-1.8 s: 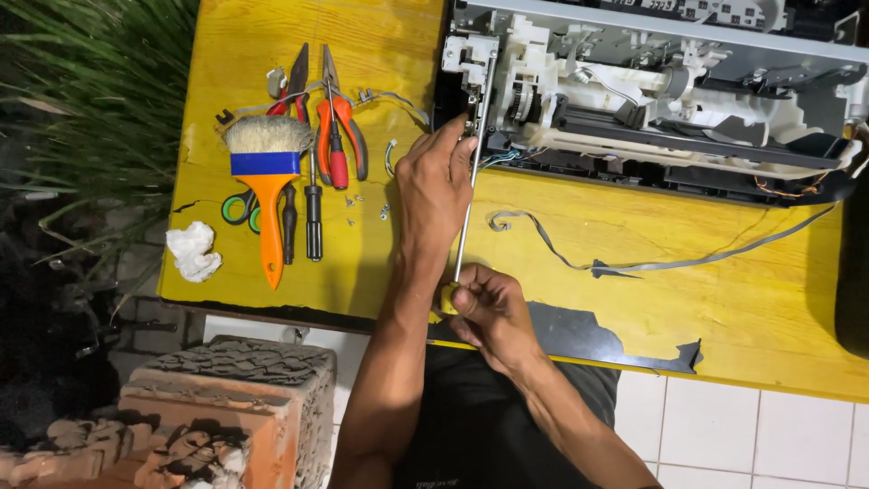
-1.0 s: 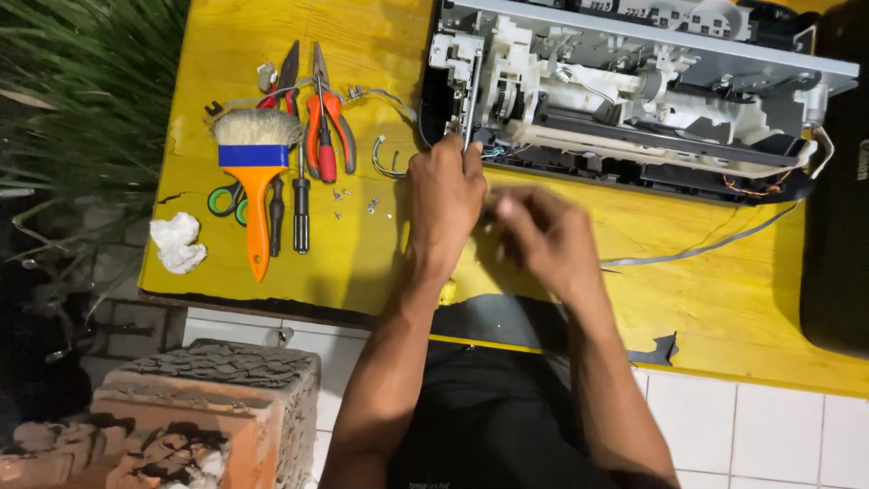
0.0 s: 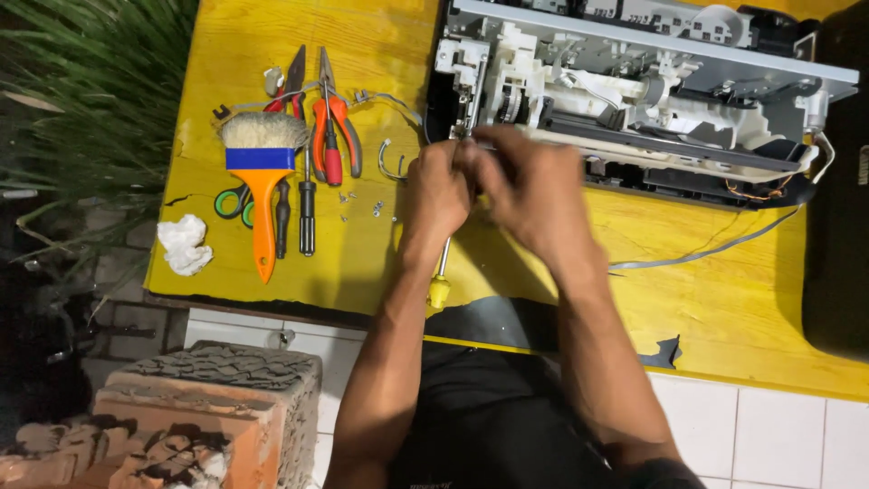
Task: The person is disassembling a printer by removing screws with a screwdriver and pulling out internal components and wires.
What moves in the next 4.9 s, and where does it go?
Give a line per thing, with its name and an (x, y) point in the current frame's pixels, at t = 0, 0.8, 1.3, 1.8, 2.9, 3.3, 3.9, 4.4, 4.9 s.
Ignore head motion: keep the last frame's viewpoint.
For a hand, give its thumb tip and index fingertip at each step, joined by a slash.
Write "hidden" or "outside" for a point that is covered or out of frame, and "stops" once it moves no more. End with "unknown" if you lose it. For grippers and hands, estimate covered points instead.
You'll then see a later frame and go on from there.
left hand: (459, 145)/(471, 179) (468, 142)/(480, 166) (480, 148)/(479, 145) (482, 146)/(472, 155) (480, 143)/(472, 157) (478, 146)/(474, 161) (479, 150)/(471, 159) (488, 152)/(480, 156) (478, 149)/(470, 161)
right hand: (476, 160)/(468, 141) (533, 34)/outside (533, 37)/(501, 6) (533, 32)/outside stops

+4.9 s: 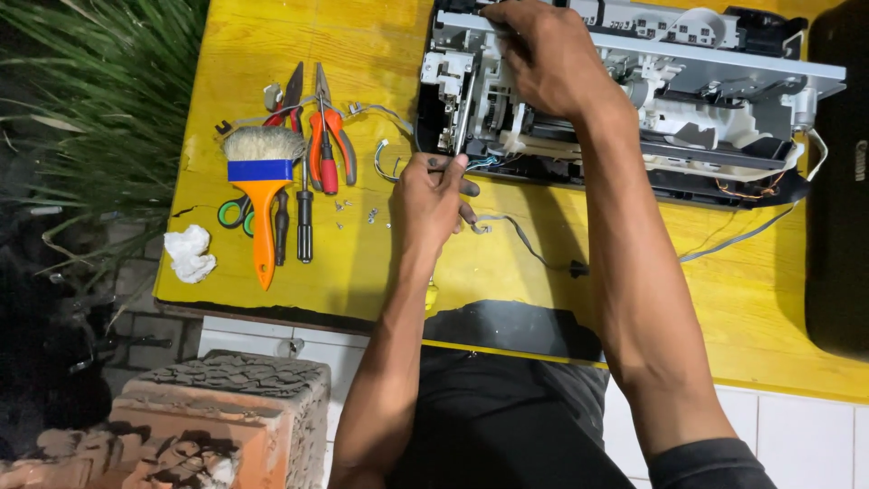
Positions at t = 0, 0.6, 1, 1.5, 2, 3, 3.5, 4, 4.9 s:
left hand: (464, 157)/(458, 169) (463, 149)/(461, 166) (463, 149)/(462, 161) (458, 157)/(471, 162) (472, 146)/(470, 166) (457, 150)/(473, 156) (462, 141)/(488, 159) (482, 143)/(490, 167) (456, 168)/(448, 160)

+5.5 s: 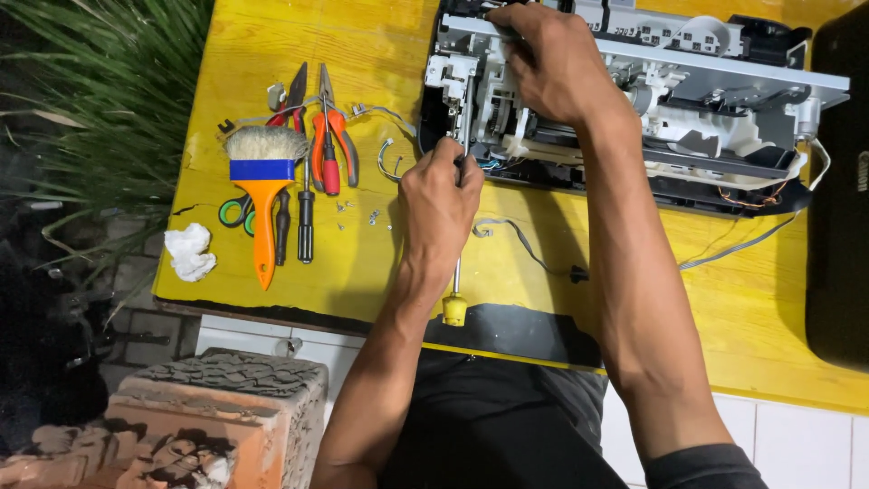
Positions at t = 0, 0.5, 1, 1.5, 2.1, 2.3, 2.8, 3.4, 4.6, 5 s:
left hand: (468, 159)/(459, 167) (470, 156)/(468, 156) (467, 153)/(465, 156) (471, 153)/(464, 158) (474, 152)/(468, 157) (465, 147)/(468, 166) (467, 145)/(469, 171) (464, 145)/(480, 169) (475, 150)/(496, 172) (461, 143)/(507, 175)

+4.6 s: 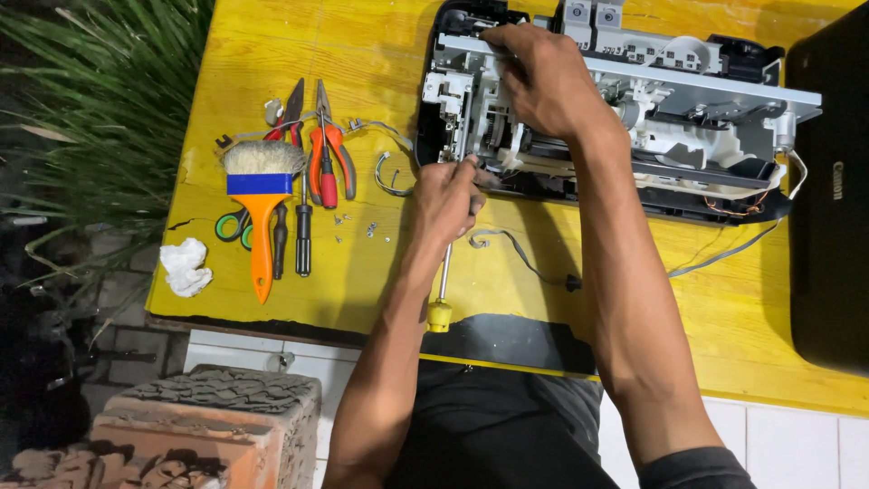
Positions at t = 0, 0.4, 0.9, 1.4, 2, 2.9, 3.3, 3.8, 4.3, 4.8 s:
long screwdriver with yellow handle: (454, 213) (456, 214) (455, 215) (453, 238) (462, 227) (472, 217) (489, 206) (512, 198) (505, 248) (508, 244)
small silver screw: hidden hidden hidden hidden (482, 82) (419, 166) (390, 205) (383, 231) hidden hidden
left hand: (471, 163)/(492, 184) (458, 156)/(503, 187) (469, 163)/(492, 189) (470, 191)/(489, 215) (480, 185)/(497, 217) (480, 183)/(498, 186) (477, 196)/(464, 168) (495, 228)/(484, 206) (504, 264)/(506, 264) (495, 252)/(499, 255)
right hand: (509, 68)/(486, 34) (509, 68)/(487, 34) (508, 70)/(487, 35) (509, 68)/(487, 33) (493, 70)/(492, 82) (500, 53)/(494, 69) (386, 210)/(379, 204) (397, 240)/(398, 235) (391, 257)/(393, 245) (394, 244)/(393, 240)

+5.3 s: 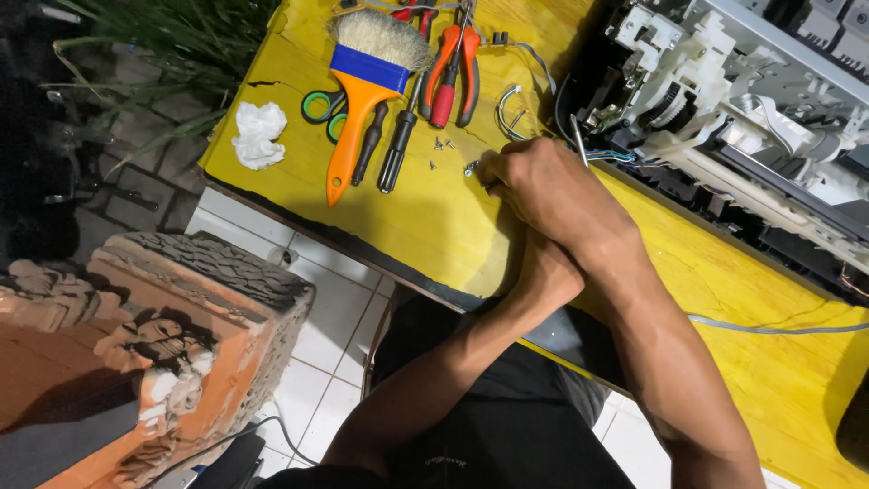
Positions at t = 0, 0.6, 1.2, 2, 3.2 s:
long screwdriver with yellow handle: (602, 238) (601, 239) (616, 250) (633, 273) (613, 272)
left hand: (584, 229)/(587, 237) (585, 222)/(591, 237) (623, 230)/(608, 242) (603, 219)/(618, 213) (599, 223)/(606, 219)
right hand: (489, 197)/(490, 191) (511, 204)/(511, 182) (619, 265)/(627, 224) (606, 264)/(606, 250) (608, 267)/(596, 262)

